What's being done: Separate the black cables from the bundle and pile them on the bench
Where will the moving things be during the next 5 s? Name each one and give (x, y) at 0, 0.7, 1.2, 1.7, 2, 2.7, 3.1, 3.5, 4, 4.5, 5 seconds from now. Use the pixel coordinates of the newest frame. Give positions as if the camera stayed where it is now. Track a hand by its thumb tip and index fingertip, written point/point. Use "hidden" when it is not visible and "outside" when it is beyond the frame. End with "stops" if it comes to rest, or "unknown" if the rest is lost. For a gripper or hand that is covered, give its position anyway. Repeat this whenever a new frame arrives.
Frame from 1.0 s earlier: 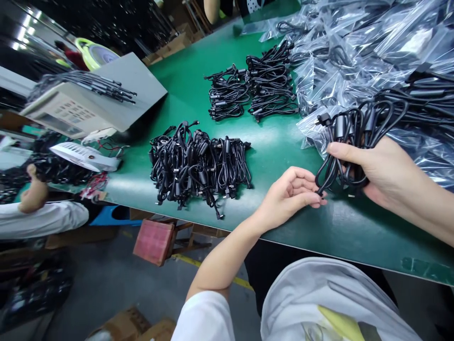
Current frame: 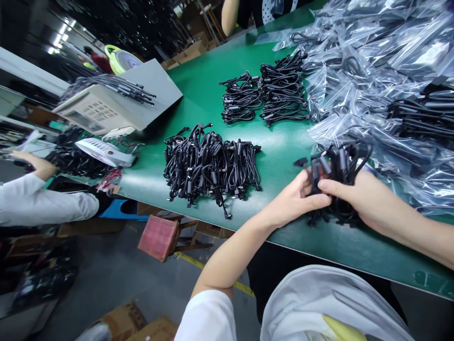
bunch of coiled black cables: (338, 180) (336, 176) (326, 185) (374, 152) (375, 142) (366, 147) (366, 145) (368, 148) (322, 183) (308, 177) (292, 178)
left hand: (333, 198)/(329, 174) (314, 176)/(308, 172) (316, 182)/(312, 180) (340, 220)/(318, 187) (330, 192)/(318, 186) (325, 196)/(307, 187) (327, 196)/(308, 187) (329, 199)/(308, 187) (328, 195)/(325, 178) (309, 173)/(300, 167) (310, 175)/(302, 174)
right hand: (317, 179)/(319, 177) (319, 180)/(323, 183) (315, 195)/(325, 198) (340, 147)/(346, 157) (354, 133)/(354, 137) (352, 139)/(347, 140) (352, 138)/(346, 140) (356, 136)/(349, 139) (312, 189)/(343, 202) (325, 176)/(320, 182) (306, 200)/(314, 200)

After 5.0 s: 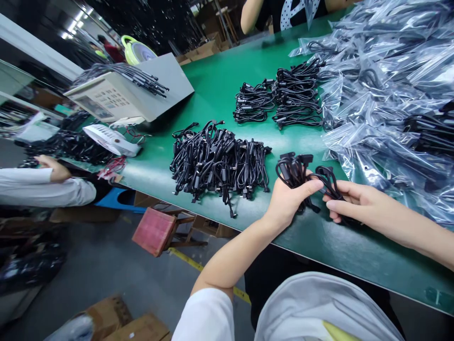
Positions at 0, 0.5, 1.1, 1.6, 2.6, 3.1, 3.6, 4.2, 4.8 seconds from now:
bunch of coiled black cables: (305, 182) (305, 181) (317, 182) (316, 189) (291, 176) (299, 179) (305, 181) (303, 184) (328, 197)
left hand: (326, 180)/(316, 179) (322, 179)/(314, 176) (342, 196)/(334, 182) (335, 189)/(339, 182) (287, 158)/(292, 155) (290, 160)/(295, 156) (295, 160)/(303, 163) (297, 161)/(302, 165) (357, 223)/(354, 202)
right hand: (319, 205)/(326, 206) (323, 198)/(325, 206) (330, 195)/(325, 191) (326, 211)/(321, 189) (324, 215)/(326, 201) (341, 206)/(345, 209) (349, 207)/(347, 219) (346, 216)/(342, 229) (323, 190)/(322, 169)

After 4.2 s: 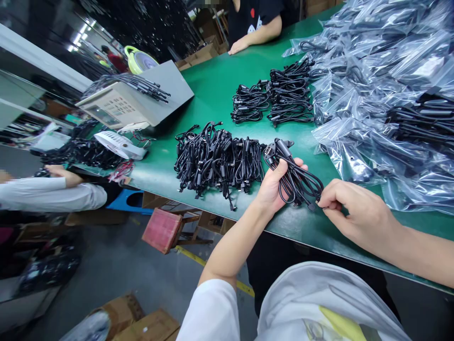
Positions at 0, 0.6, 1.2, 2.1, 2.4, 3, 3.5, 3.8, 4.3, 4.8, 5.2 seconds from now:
bunch of coiled black cables: (292, 174) (314, 184) (301, 198) (274, 167) (281, 164) (289, 44) (271, 77) hidden hidden hidden hidden
coiled black cable: hidden hidden hidden hidden hidden hidden hidden hidden (280, 124) (315, 187) (322, 189)
left hand: (287, 154)/(292, 158) (335, 204)/(337, 188) (330, 224)/(329, 211) (286, 189)/(297, 179) (298, 184)/(303, 178) (316, 187)/(319, 167) (329, 193)/(334, 181) (335, 193)/(336, 188) (275, 152)/(278, 145) (315, 179)/(299, 164) (321, 181)/(308, 172)
right hand: (330, 201)/(326, 212) (309, 178)/(310, 161) (291, 194)/(293, 172) (273, 144)/(269, 166) (278, 133)/(275, 162) (269, 55)/(290, 54) (260, 78)/(270, 67) (217, 160)/(219, 158) (284, 135)/(289, 143) (312, 196)/(320, 211) (317, 194)/(330, 215)

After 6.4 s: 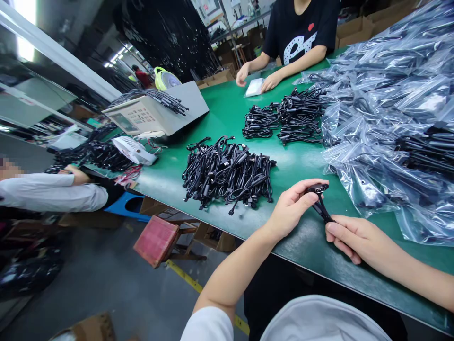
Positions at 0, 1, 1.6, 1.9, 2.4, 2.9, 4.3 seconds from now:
coiled black cable: (324, 210) (378, 177) (372, 180) (384, 202) (366, 230) (364, 239) (356, 239)
coiled black cable: hidden hidden hidden hidden (269, 189) (325, 206) (318, 211)
left hand: (318, 194)/(326, 182) (357, 235)/(341, 226) (351, 220)/(351, 232) (311, 215)/(312, 205) (267, 200)/(271, 198) (325, 202)/(315, 190) (313, 198)/(314, 188)
right hand: (322, 225)/(331, 244) (366, 180)/(366, 180) (360, 181)/(364, 181) (355, 182)/(378, 208) (333, 215)/(321, 213) (328, 224)/(325, 234) (322, 230)/(325, 240)

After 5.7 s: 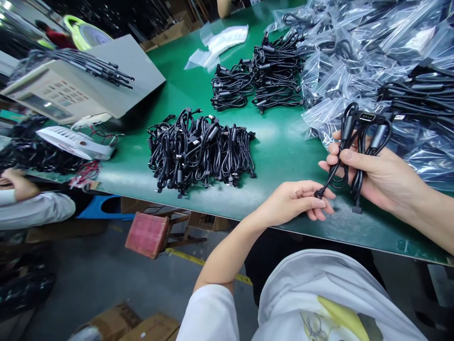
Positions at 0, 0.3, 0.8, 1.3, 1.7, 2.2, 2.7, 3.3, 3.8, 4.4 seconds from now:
coiled black cable: (367, 153) (364, 157) (362, 168) (341, 177) (318, 189) (317, 206) (325, 156) (359, 148) (330, 173) (307, 189)
coiled black cable: (342, 147) (340, 147) (323, 151) (287, 163) (292, 165) (289, 173) (302, 204) (311, 193) (275, 176) (262, 168)
left hand: (334, 204)/(334, 199) (335, 205)/(332, 199) (335, 214)/(330, 169) (277, 145)/(293, 151) (279, 146)/(296, 156) (286, 153)/(292, 152) (331, 188)/(324, 183) (316, 176)/(328, 188) (257, 152)/(281, 162) (243, 160)/(268, 170)
right hand: (334, 150)/(334, 138) (333, 152)/(332, 143) (323, 164)/(319, 155) (309, 187)/(311, 178) (307, 194)/(311, 197) (317, 199)/(303, 199) (303, 167)/(302, 168) (333, 122)/(326, 130) (297, 182)/(298, 180) (286, 201)/(309, 204)

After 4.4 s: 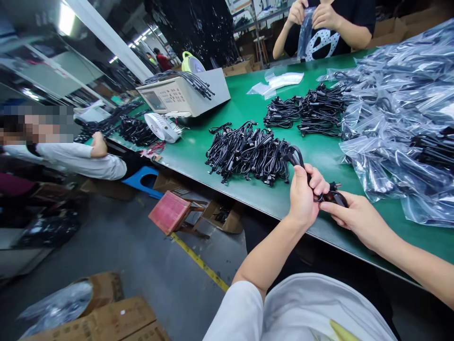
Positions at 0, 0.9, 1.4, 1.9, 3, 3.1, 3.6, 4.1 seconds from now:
coiled black cable: (336, 199) (365, 185) (364, 188) (339, 176) (311, 98) hidden hidden hidden
coiled black cable: (304, 172) (329, 182) (335, 180) (325, 178) (308, 102) hidden hidden hidden
coiled black cable: hidden hidden hidden hidden hidden hidden (290, 139) (350, 192)
left hand: (294, 162)/(311, 173) (335, 188)/(332, 197) (335, 181)/(337, 198) (331, 190)/(332, 180) (316, 192)/(325, 189) (316, 192)/(325, 190) (289, 172)/(300, 174) (353, 187)/(348, 187)
right hand: (317, 203)/(335, 213) (338, 172)/(344, 181) (347, 165)/(350, 177) (321, 160)/(318, 170) (304, 102)/(317, 88) (291, 108)/(293, 98) (295, 149)/(288, 148) (344, 209)/(341, 194)

